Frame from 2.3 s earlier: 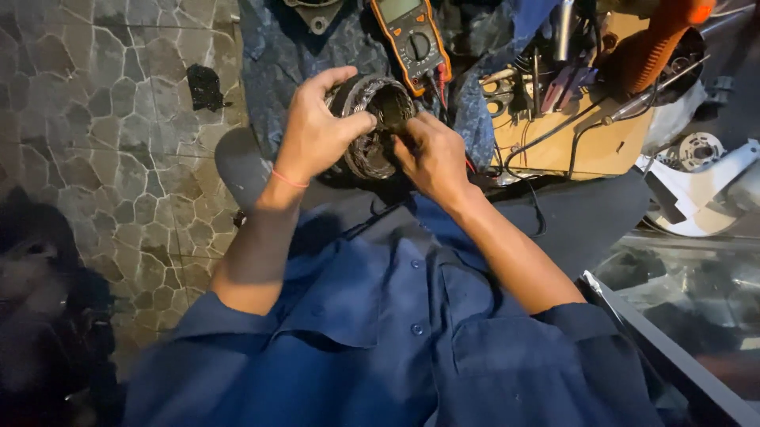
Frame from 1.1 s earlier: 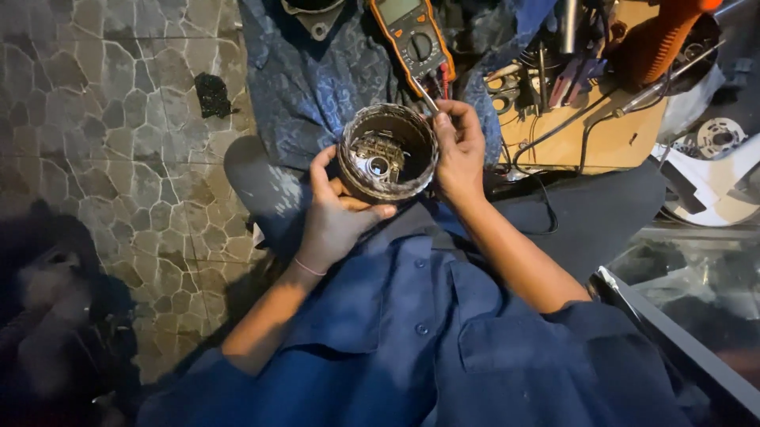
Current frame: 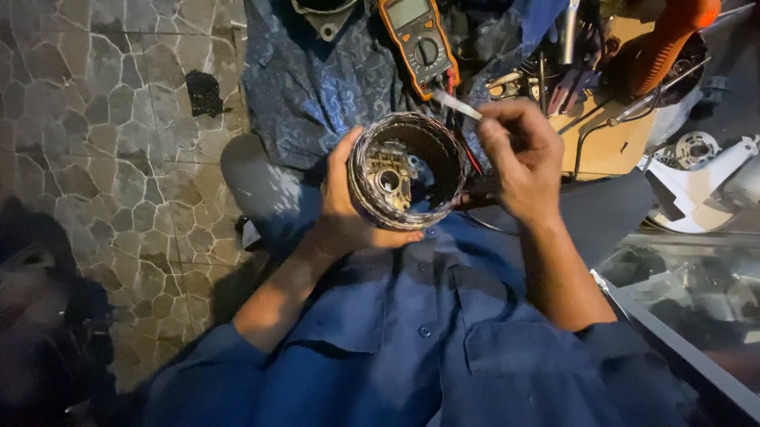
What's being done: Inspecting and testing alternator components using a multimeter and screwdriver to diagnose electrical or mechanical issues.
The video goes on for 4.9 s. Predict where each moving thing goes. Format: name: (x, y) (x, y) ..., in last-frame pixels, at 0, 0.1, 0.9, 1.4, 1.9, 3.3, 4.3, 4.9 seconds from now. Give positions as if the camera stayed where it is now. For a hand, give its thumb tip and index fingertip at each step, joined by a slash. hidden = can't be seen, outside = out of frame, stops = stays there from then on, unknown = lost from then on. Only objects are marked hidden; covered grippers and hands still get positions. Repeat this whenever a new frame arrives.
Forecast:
alternator stator with rectifier: (406, 171) (402, 167) (385, 159) (394, 149) (393, 138) (392, 115) stops
metal tweezers: (465, 110) (436, 144) (397, 146) (405, 145) (408, 132) hidden hidden hidden
left hand: (425, 236)/(356, 124) (426, 225)/(360, 128) (404, 217)/(349, 121) (396, 208)/(370, 100) (375, 190)/(359, 88) (391, 154)/(368, 65) stops
right hand: (482, 126)/(481, 112) (449, 156)/(448, 146) (396, 147)/(414, 145) (413, 144)/(413, 144) (421, 139)/(419, 134) (416, 125)/(413, 113) stops

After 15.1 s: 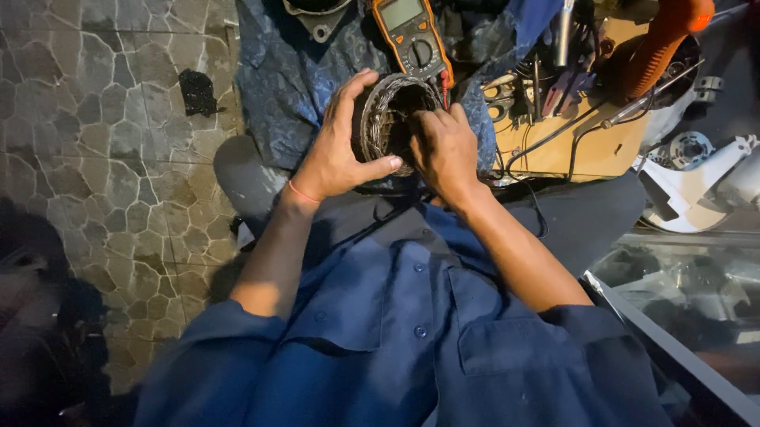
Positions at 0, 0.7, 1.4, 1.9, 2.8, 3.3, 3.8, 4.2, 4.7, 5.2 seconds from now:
alternator stator with rectifier: (395, 125) (396, 126) (396, 125) (396, 124) (396, 125) (397, 125) (395, 127) (395, 126) (396, 125) (376, 128)
metal tweezers: hidden hidden hidden hidden hidden hidden hidden hidden (411, 132) (433, 139)
left hand: (394, 162)/(373, 75) (394, 162)/(374, 77) (394, 162)/(374, 77) (395, 162)/(373, 76) (395, 161)/(374, 77) (395, 163)/(374, 78) (394, 165)/(375, 78) (395, 163)/(374, 78) (391, 161)/(369, 78) (351, 140)/(344, 84)
right hand: (415, 138)/(416, 118) (415, 140)/(414, 121) (416, 138)/(414, 118) (415, 138)/(415, 118) (417, 138)/(415, 118) (417, 141)/(413, 118) (416, 141)/(412, 119) (418, 141)/(415, 116) (430, 144)/(422, 133) (438, 148)/(443, 139)

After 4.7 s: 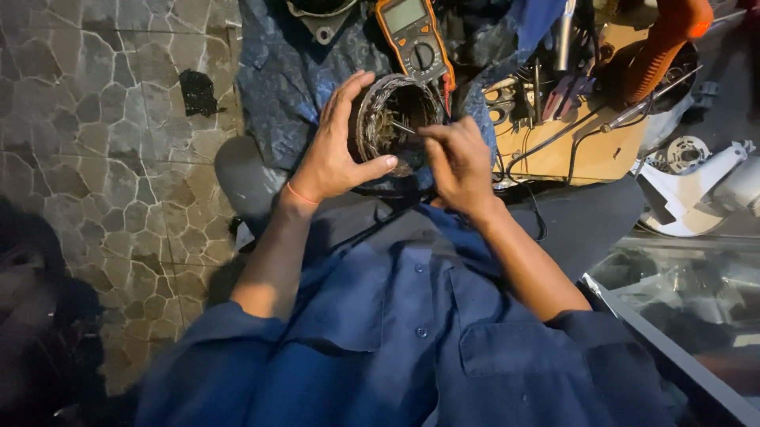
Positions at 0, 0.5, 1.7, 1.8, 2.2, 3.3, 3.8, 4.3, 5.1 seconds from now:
alternator stator with rectifier: (395, 125) (376, 128) (390, 148) (390, 145) (391, 136) (364, 123) (380, 129) (368, 129) (372, 124)
metal tweezers: (411, 132) (432, 139) hidden hidden (438, 150) (429, 96) (453, 107) (445, 122) (444, 126)
left hand: (391, 161)/(369, 77) (351, 140)/(344, 84) (410, 169)/(348, 107) (417, 175)/(349, 104) (413, 160)/(353, 83) (374, 138)/(360, 124) (390, 114)/(364, 110) (381, 110)/(353, 110) (378, 92)/(347, 101)
right hand: (429, 144)/(422, 132) (437, 148)/(442, 139) (406, 192)/(414, 138) (405, 185)/(414, 137) (449, 161)/(435, 134) (435, 100)/(456, 97) (462, 105)/(462, 101) (449, 124)/(464, 107) (440, 134)/(447, 117)

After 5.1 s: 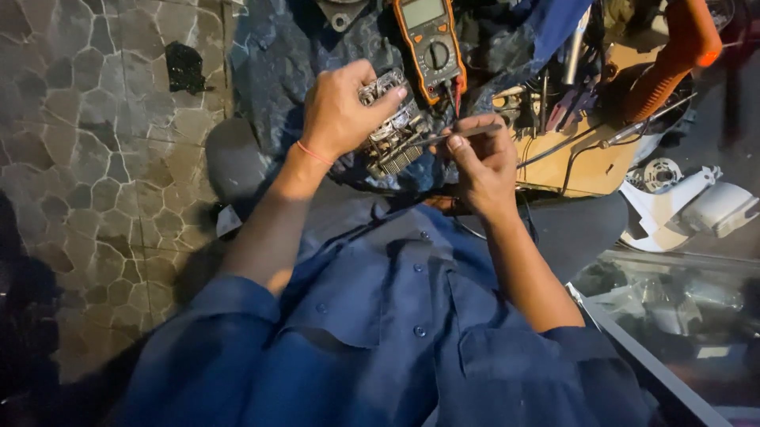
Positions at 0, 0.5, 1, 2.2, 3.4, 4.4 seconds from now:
alternator stator with rectifier: (387, 123) (398, 124) (398, 116) (396, 113) (403, 113) (403, 113)
metal tweezers: (458, 135) (459, 131) (458, 123) (454, 118) (457, 133) (458, 131)
left hand: (398, 92)/(365, 97) (411, 92)/(376, 98) (414, 78)/(374, 85) (412, 78)/(374, 83) (427, 71)/(406, 68) (428, 71)/(406, 69)
right hand: (454, 142)/(462, 126) (455, 136)/(464, 125) (455, 127)/(462, 117) (451, 121)/(459, 110) (454, 138)/(456, 128) (455, 136)/(456, 124)

